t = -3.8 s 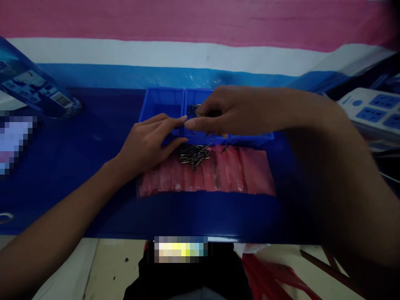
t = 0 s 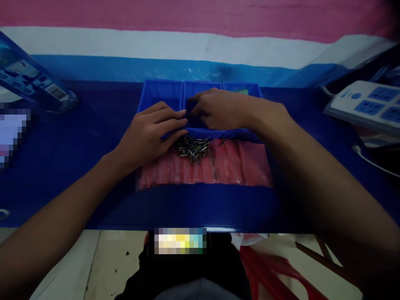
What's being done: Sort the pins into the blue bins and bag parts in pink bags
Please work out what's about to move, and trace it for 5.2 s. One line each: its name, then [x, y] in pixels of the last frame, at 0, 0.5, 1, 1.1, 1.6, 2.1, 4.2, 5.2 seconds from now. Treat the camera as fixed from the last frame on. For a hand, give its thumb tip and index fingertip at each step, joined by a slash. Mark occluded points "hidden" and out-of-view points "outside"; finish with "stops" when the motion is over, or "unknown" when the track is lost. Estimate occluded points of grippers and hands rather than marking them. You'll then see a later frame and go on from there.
large bunch of green parts bags: [241, 93] [241, 93] [238, 111] [235, 103] [242, 58] [161, 163] [195, 161] [188, 158]
small bunch of green parts bags: hidden hidden hidden hidden [239, 118] [239, 118] hidden [236, 159]
left hand: [187, 132]/[188, 123] [187, 140]/[191, 124] [182, 133]/[190, 125] [181, 133]/[190, 126] [172, 187]/[172, 152] [150, 178]/[129, 141] [167, 180]/[174, 167] [179, 184]/[184, 162]

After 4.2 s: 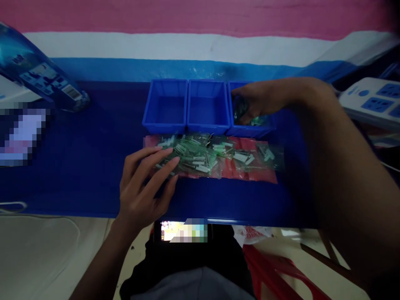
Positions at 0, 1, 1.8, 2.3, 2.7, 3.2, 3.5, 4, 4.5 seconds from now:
small bunch of green parts bags: hidden [238, 153] [249, 156] [249, 155] stops
left hand: [172, 173]/[179, 161] [184, 178]/[189, 156] [214, 189]/[217, 150] [210, 188]/[218, 154] [172, 179]/[178, 163] [181, 181]/[178, 151] [176, 180]/[180, 159] [192, 128]/[196, 115] [193, 132]/[196, 127]

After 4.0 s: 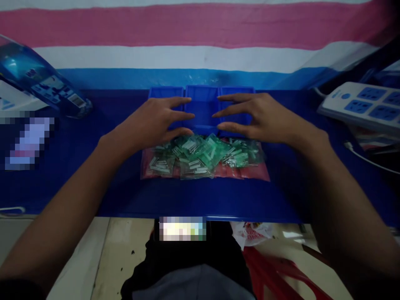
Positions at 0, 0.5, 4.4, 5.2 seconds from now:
small green bag of parts: hidden hidden [213, 110] [209, 126]
left hand: [188, 131]/[191, 119] [189, 134]/[192, 129] [190, 134]/[211, 118] [192, 128]/[198, 115]
right hand: [219, 129]/[214, 119] [220, 134]/[213, 128] [227, 123]/[232, 119] [230, 119]/[230, 119]

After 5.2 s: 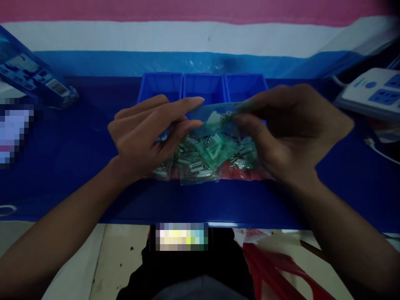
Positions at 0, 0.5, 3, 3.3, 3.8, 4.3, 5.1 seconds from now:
small green bag of parts: [217, 118] [242, 116] hidden hidden [242, 111] hidden hidden
small green bag of parts: [214, 149] [214, 149] [215, 122] [218, 129] [262, 72] [241, 112] [241, 112]
left hand: [195, 122]/[203, 103] [181, 111]/[191, 106] unknown
right hand: [244, 109]/[245, 109] [243, 112]/[247, 109] [230, 119]/[232, 112] [240, 113]/[232, 108] [267, 87]/[295, 55] [248, 106]/[243, 110] [206, 156]/[192, 146]

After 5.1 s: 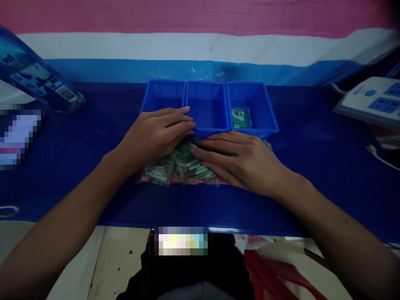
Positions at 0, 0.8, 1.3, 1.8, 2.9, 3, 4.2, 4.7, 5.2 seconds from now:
small green bag of parts: [199, 148] [208, 137] [216, 133] [219, 133] [238, 113] stops
small green bag of parts: hidden hidden hidden hidden hidden hidden [208, 146] [209, 124] [174, 90]
small green bag of parts: [158, 172] [158, 172] [158, 172] [158, 172] [158, 172] [158, 172] [158, 172] [158, 172] [149, 215]
left hand: [188, 132]/[198, 129] [189, 124]/[211, 99] [192, 134]/[211, 121] [200, 132]/[209, 130] [183, 103]/[193, 90] [182, 104]/[192, 92] [185, 119]/[203, 88] [189, 118]/[193, 120] [152, 88]/[148, 83]
right hand: [207, 161]/[193, 151] [215, 153]/[212, 124] [218, 149]/[226, 119] [236, 126]/[226, 105] [244, 118]/[235, 104] [241, 122]/[234, 102] [217, 154]/[206, 138] [238, 141]/[223, 118] [166, 246]/[154, 233]

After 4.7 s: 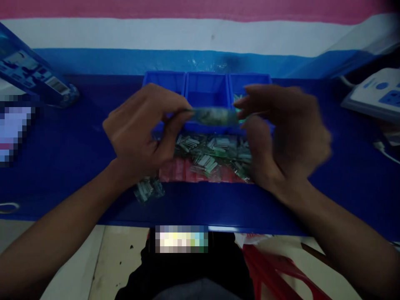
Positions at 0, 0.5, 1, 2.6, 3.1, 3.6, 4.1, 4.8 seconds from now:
small green bag of parts: [214, 117] [173, 78] [160, 70] [218, 107] [264, 94] [246, 104] [246, 104] hidden
small green bag of parts: [148, 189] [148, 213] [208, 147] hidden hidden hidden hidden hidden
small green bag of parts: hidden hidden hidden hidden [217, 144] [217, 144] [203, 149] [227, 123]
left hand: [190, 111]/[195, 113] [148, 76]/[143, 70] [141, 69]/[158, 66] [206, 119]/[200, 137] [179, 82]/[194, 103] [195, 123]/[202, 109] [193, 127]/[198, 122] [200, 130]/[222, 102]
right hand: [244, 137]/[230, 110] [165, 245]/[153, 232] [208, 160]/[197, 151] [232, 138]/[235, 92] [260, 92]/[267, 75] [248, 111]/[239, 100] [205, 173]/[192, 161] [237, 125]/[245, 103]

